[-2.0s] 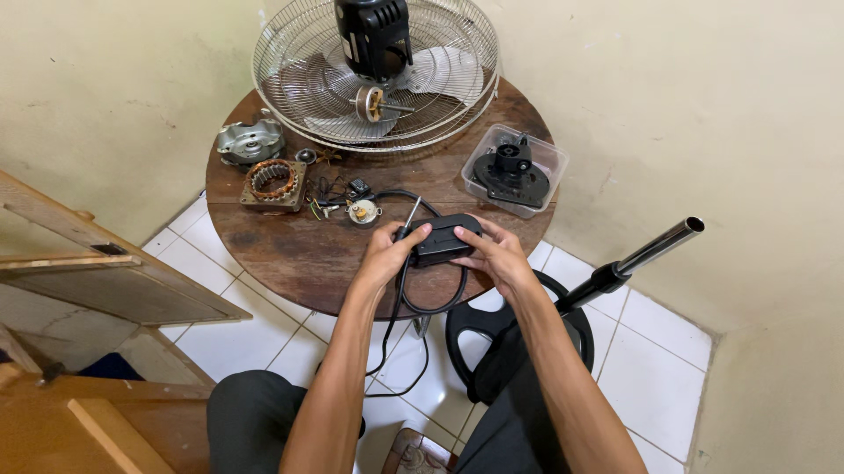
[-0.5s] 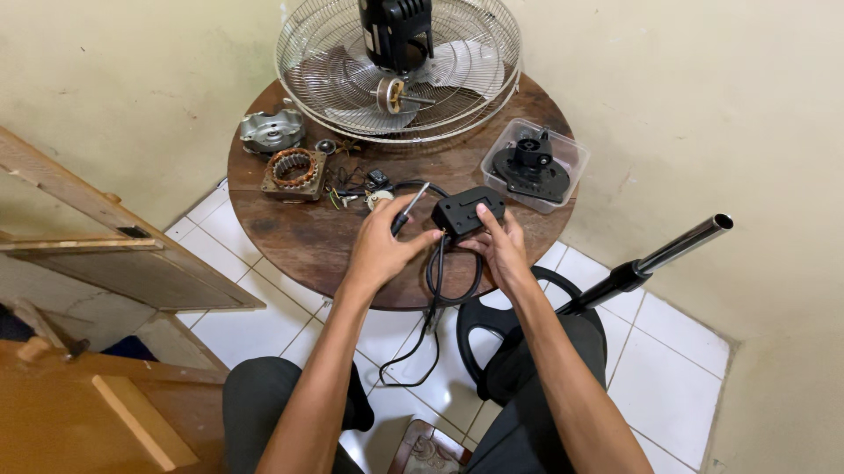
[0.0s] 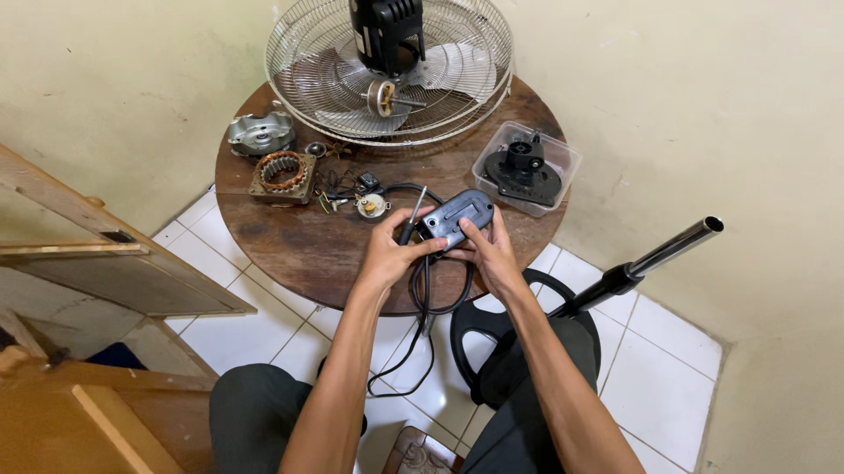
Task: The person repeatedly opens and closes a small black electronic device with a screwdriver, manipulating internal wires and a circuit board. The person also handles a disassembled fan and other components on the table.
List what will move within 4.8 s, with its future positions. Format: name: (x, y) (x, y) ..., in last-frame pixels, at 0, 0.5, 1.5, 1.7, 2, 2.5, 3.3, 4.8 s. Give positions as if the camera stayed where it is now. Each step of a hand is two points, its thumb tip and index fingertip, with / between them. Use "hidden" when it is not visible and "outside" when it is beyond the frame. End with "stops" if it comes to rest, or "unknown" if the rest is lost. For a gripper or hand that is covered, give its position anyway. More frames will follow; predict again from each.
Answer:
black-handled screwdriver: (411, 221) (406, 218) (414, 216) (412, 216) (410, 219) (403, 216) (411, 214) (383, 230)
black plastic control box cover: (458, 217) (456, 218) (454, 216) (450, 209) (447, 209) (437, 206) (448, 205) (414, 227)
left hand: (446, 245)/(434, 211) (433, 222)/(429, 210) (449, 248)/(429, 204) (445, 236)/(422, 205) (439, 231)/(420, 206) (426, 220)/(413, 211) (432, 221)/(423, 210) (414, 241)/(389, 241)
right hand: (465, 221)/(469, 201) (460, 225)/(480, 187) (473, 213)/(477, 187) (473, 214)/(478, 188) (472, 215)/(473, 192) (461, 224)/(469, 194) (450, 231)/(479, 205) (451, 234)/(473, 201)

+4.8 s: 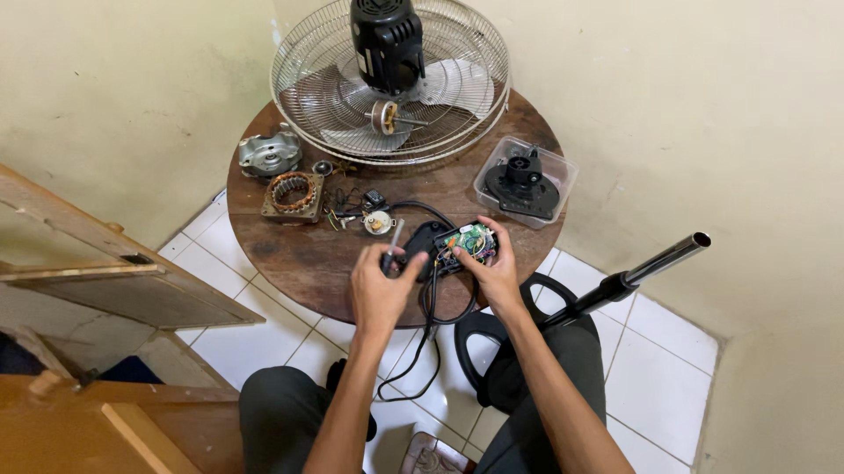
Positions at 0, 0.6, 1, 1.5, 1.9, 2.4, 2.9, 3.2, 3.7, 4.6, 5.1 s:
black-handled screwdriver: (392, 250) (416, 252) (429, 245) (425, 257) (416, 248) (424, 243) (429, 243) (426, 240) (427, 241) (438, 250) (433, 244)
corded black control box with circuit board: (466, 246) (463, 241) (473, 248) (478, 245) (460, 251) (446, 252) (446, 254) (444, 252) (443, 256) (453, 250) (454, 244)
left hand: (422, 261)/(398, 261) (426, 260)/(419, 254) (443, 263)/(429, 258) (442, 264)/(439, 258) (437, 258)/(430, 236) (456, 268)/(439, 241) (460, 269)/(440, 247) (451, 256)/(435, 246) (448, 252)/(429, 247) (462, 267)/(449, 254) (453, 259)/(440, 257)
right hand: (458, 252)/(477, 218) (452, 261)/(480, 209) (456, 262)/(483, 222) (459, 249)/(492, 219) (476, 242)/(472, 218) (468, 248)/(466, 228) (464, 251)/(468, 224) (466, 257)/(464, 219) (466, 256)/(459, 219) (476, 254)/(471, 214) (475, 249)/(471, 211)

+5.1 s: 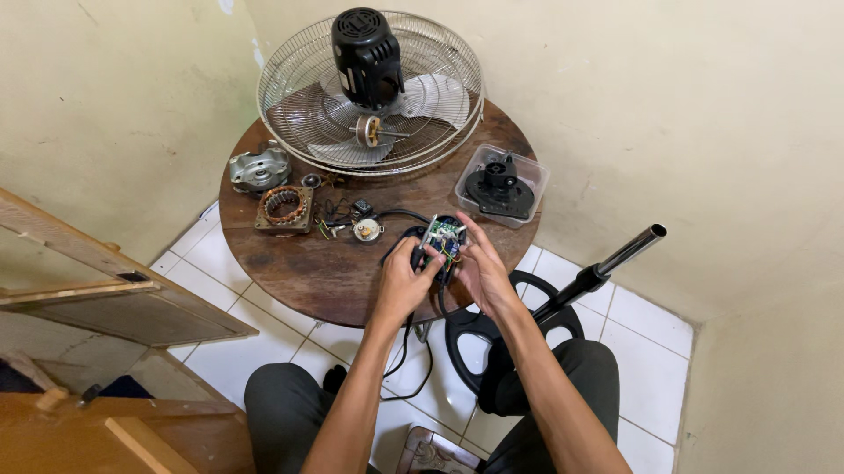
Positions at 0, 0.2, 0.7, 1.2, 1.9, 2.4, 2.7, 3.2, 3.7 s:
black-handled screwdriver: (422, 245) (403, 234) (409, 230) (407, 232) (404, 235) (406, 234) (405, 233) (399, 227) (373, 247)
corded black control box with circuit board: (442, 244) (445, 251) (441, 249) (433, 252) (433, 256) (433, 261) (434, 264) (438, 259) (447, 254)
left hand: (442, 258)/(429, 257) (434, 243)/(420, 238) (439, 241)/(426, 232) (430, 239)/(423, 230) (428, 241)/(421, 235) (424, 241)/(424, 239) (429, 236)/(425, 239) (401, 225)/(411, 233) (406, 269)/(376, 243)
right hand: (462, 248)/(456, 212) (454, 245)/(460, 218) (457, 246)/(458, 219) (464, 244)/(446, 226) (456, 246)/(445, 226) (451, 248)/(444, 233) stops

